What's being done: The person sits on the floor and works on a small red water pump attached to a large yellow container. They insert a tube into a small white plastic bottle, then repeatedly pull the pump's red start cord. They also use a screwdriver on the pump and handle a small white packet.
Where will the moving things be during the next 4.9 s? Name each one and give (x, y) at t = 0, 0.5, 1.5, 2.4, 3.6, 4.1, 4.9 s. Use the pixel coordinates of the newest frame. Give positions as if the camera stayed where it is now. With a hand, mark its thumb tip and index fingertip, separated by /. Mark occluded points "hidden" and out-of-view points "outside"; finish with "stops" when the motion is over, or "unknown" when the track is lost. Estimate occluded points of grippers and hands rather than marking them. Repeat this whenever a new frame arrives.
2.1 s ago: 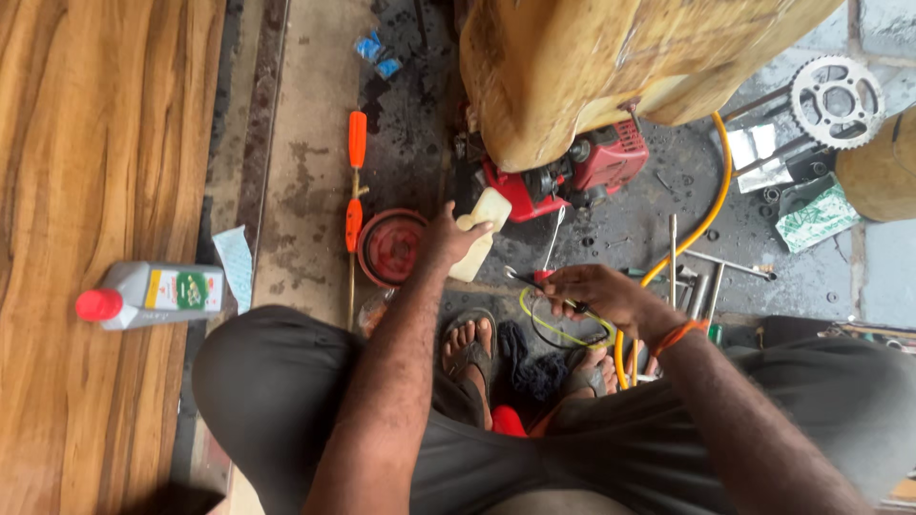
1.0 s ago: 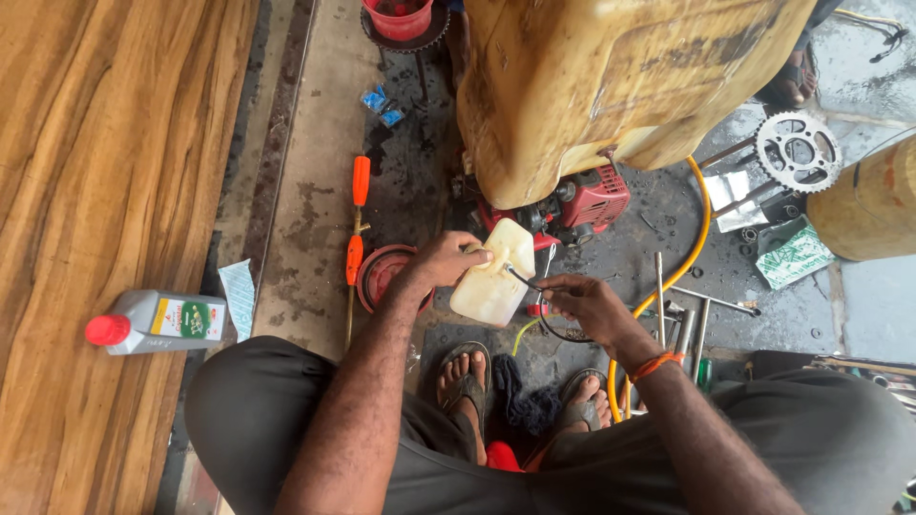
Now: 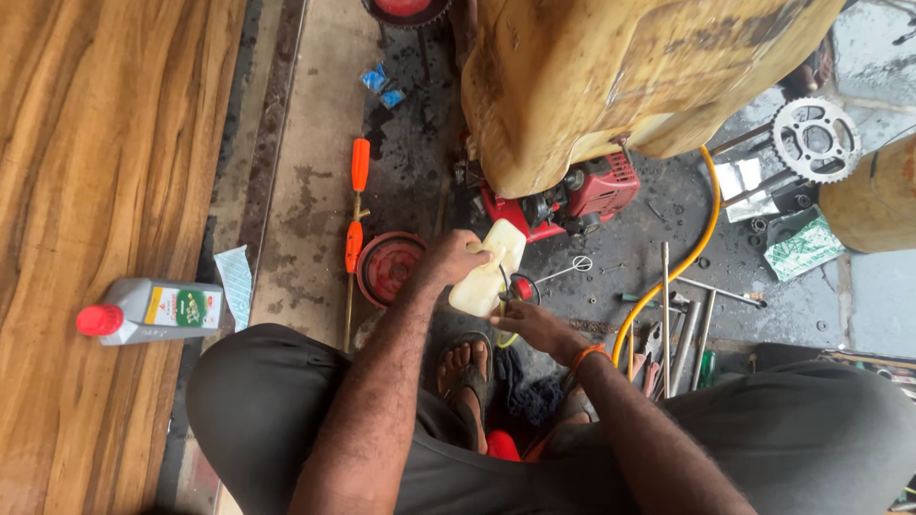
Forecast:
yellow-green and black fuel tubes: (511, 308) (574, 348) (502, 318) (496, 322) (493, 318) stops
red fuel cap with white retainer: (522, 288) (550, 277) (558, 299) stops
left hand: (491, 257)/(479, 248) (490, 264)/(481, 249) (487, 266)/(481, 252) (482, 286)/(460, 241) (476, 281)/(461, 246) (473, 279)/(460, 248) (470, 273)/(460, 245)
right hand: (496, 321)/(495, 319) (519, 284)/(518, 299) (497, 279)/(493, 279) (490, 286)/(495, 244) (484, 278)/(491, 245) stops

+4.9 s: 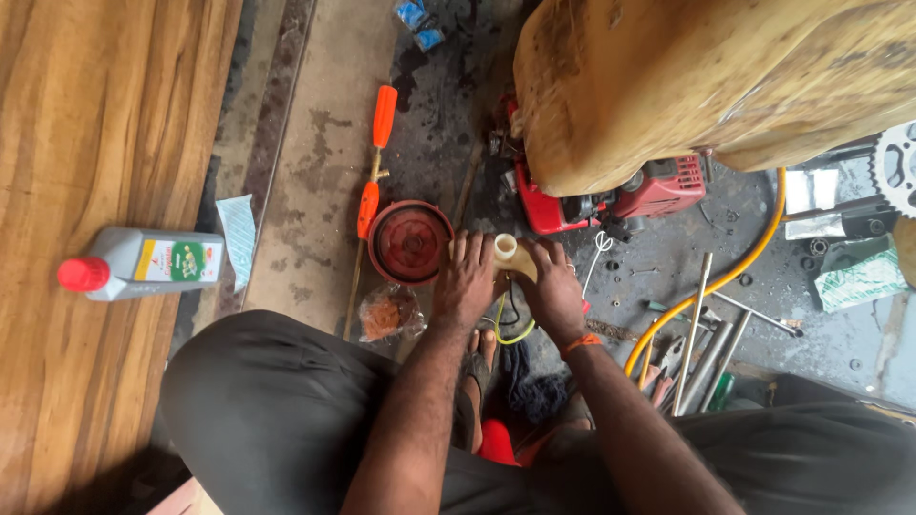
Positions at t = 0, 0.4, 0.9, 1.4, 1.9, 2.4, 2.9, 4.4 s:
small white plastic fuel tank: (512, 259) (519, 253) (519, 252) (521, 252) (521, 253) (523, 253) (526, 277) (571, 329)
yellow-green and black fuel tubes: (511, 318) (514, 312) (510, 310) (506, 310) (512, 297) (516, 289) (574, 296) (631, 392)
left hand: (492, 266)/(487, 234) (500, 268)/(483, 238) (512, 278)/(491, 264) (513, 276)/(495, 261) (517, 278)/(495, 264) (516, 280)/(495, 264) (542, 244)/(525, 252) (587, 304)/(564, 312)
right hand: (511, 275)/(522, 238) (532, 278)/(561, 260) (519, 270)/(517, 277) (519, 273)/(520, 275) (519, 274)/(526, 276) (524, 281)/(527, 281) (565, 291)/(568, 276) (619, 333)/(592, 358)

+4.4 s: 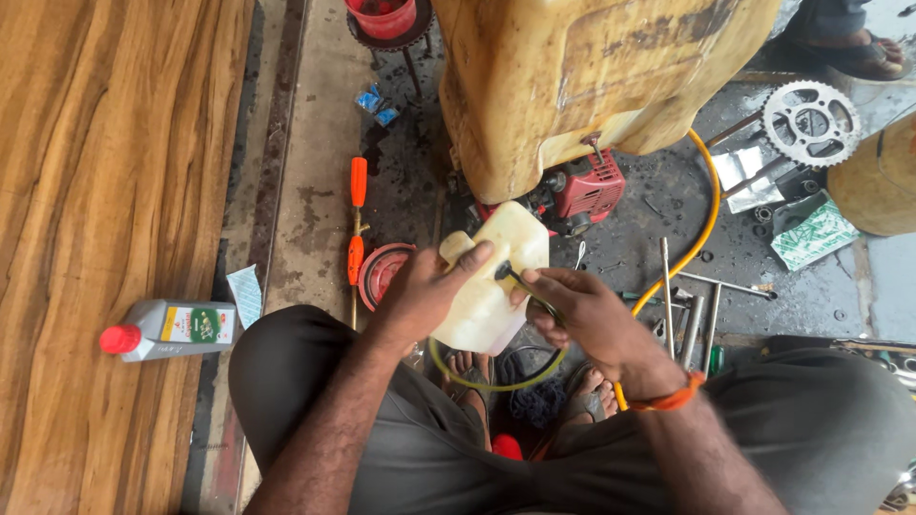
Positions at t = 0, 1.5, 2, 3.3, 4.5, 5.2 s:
small white plastic fuel tank: (490, 279) (489, 265) (491, 253) (498, 289) (519, 272) (509, 276)
yellow-green and black fuel tubes: (551, 322) (512, 297) (511, 303) (534, 331) (536, 298) (548, 307)
left hand: (488, 250)/(489, 273) (463, 255)/(465, 260) (463, 247)/(468, 254) (499, 292)/(487, 278) (521, 266)/(495, 255) (494, 263)/(481, 260)
right hand: (529, 275)/(517, 303) (502, 315)/(502, 277) (499, 310)/(498, 267) (521, 305)/(549, 215) (535, 335)/(545, 335) (551, 337)/(559, 301)

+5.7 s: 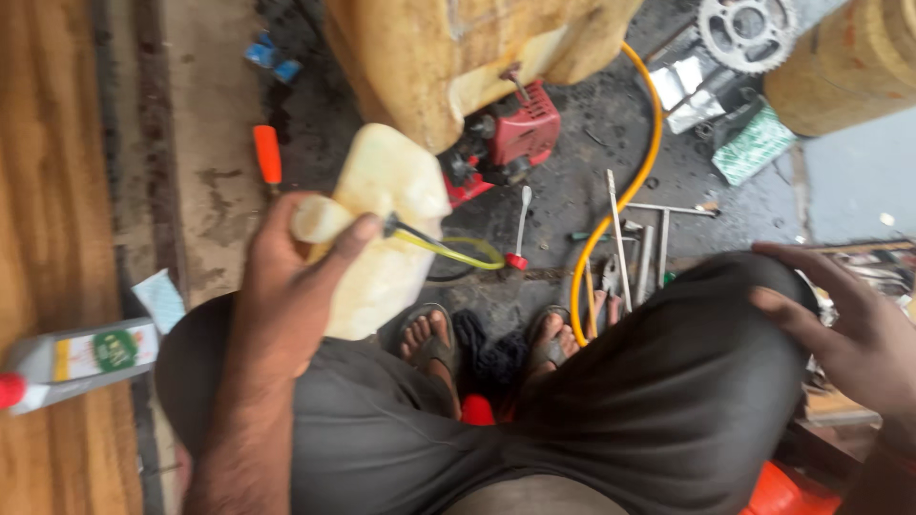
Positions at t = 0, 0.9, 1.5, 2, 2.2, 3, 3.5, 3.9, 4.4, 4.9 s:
small white plastic fuel tank: (375, 232) (353, 289) (443, 316) (438, 329) (443, 341) (433, 322) (432, 316) (429, 309) (433, 318) (449, 318)
yellow-green and black fuel tubes: (447, 249) (410, 355) (512, 353) (504, 366) (507, 376) (497, 347) (509, 349) (511, 329) (515, 343) (530, 348)
yellow-handled screwdriver: hidden hidden (613, 278) (623, 255) (571, 327) (514, 333) (526, 333) (535, 328) (546, 324) (474, 188)
left hand: (368, 227)/(344, 214) (332, 255)/(290, 228) (402, 324)/(352, 308) (412, 333)/(406, 343) (428, 340)/(411, 380) (400, 309)/(410, 329) (412, 306)/(404, 334) (396, 283)/(404, 295) (414, 299)/(404, 314) (454, 324)/(434, 311)
right hand: (746, 296)/(755, 246) (656, 293)/(661, 293) (603, 303)/(606, 318) (662, 304)/(649, 291) (643, 380)/(618, 326) (566, 365)/(538, 319) (597, 375)/(568, 326) (544, 363)/(537, 335) (594, 364)/(587, 326) (493, 316)/(495, 200)

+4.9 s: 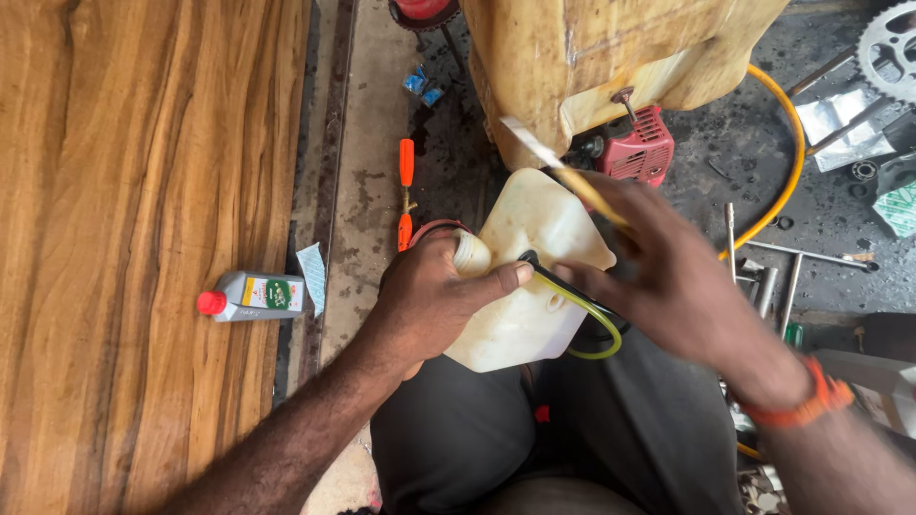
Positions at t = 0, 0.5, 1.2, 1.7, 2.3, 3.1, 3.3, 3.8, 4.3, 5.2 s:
small white plastic fuel tank: (527, 272) (516, 268) (524, 270) (520, 272) (525, 267) (521, 269) (523, 270) (545, 274) (539, 261) (514, 270)
yellow-green and black fuel tubes: (591, 308) (578, 309) (597, 295) (597, 296) (599, 293) (599, 294) (601, 297) (604, 320) (578, 317) (567, 304)
yellow-handled screwdriver: (561, 170) (535, 162) (620, 285) (616, 262) (623, 267) (612, 265) (628, 275) hidden hidden hidden
left hand: (529, 272)/(516, 269) (519, 265)/(502, 265) (528, 270)/(511, 280) (529, 272)/(505, 280) (529, 269)/(510, 276) (528, 269)/(514, 270) (530, 271)/(515, 274) (540, 292)/(523, 288) (537, 297)/(516, 285) (520, 279)/(501, 276)
right hand: (563, 275)/(579, 183) (544, 270)/(550, 178) (681, 325)/(658, 272) (666, 279)/(651, 247) (670, 289)/(644, 253) (647, 288)/(622, 252) (666, 293)/(645, 267) (737, 341)/(736, 337) (701, 294)/(721, 249) (574, 300)/(609, 250)

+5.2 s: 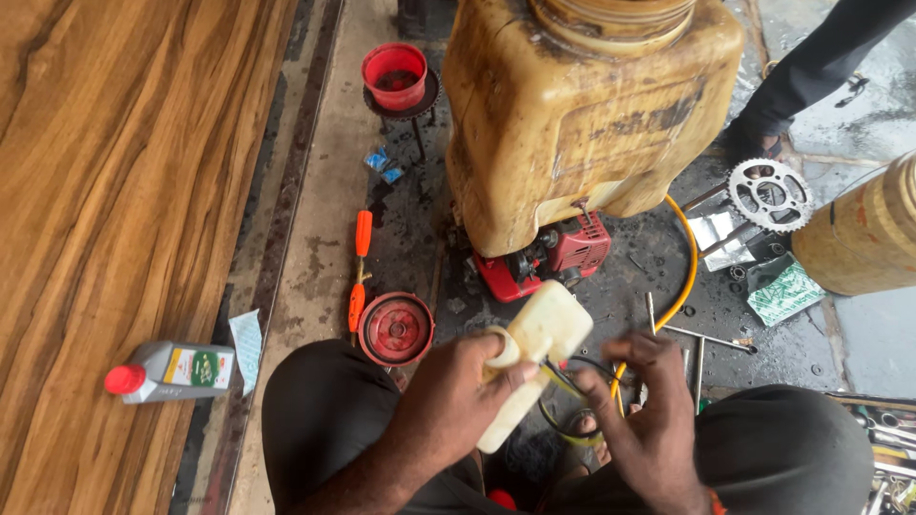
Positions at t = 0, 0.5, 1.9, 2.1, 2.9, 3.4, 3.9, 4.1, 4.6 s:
small white plastic fuel tank: (531, 358) (547, 340) (452, 293) (417, 265) (450, 301) (457, 322) stops
yellow-green and black fuel tubes: (568, 389) (568, 386) (545, 339) (547, 308) (544, 314) (533, 318) (542, 339) (535, 346) (526, 373)
left hand: (536, 366)/(509, 361) (553, 357)/(524, 356) (452, 289)/(437, 285) (415, 262)/(399, 259) (453, 293)/(444, 301) (463, 325)/(452, 330) (470, 259)/(442, 259) (445, 233)/(425, 250) (431, 171)/(433, 174)
right hand: (576, 385)/(603, 340) (564, 361)/(558, 356) (587, 381)/(589, 379) (621, 365)/(629, 355) (596, 364)/(586, 363) (594, 345)/(588, 338) (587, 348)/(595, 343) (590, 352)/(602, 351) (561, 386)/(564, 380)

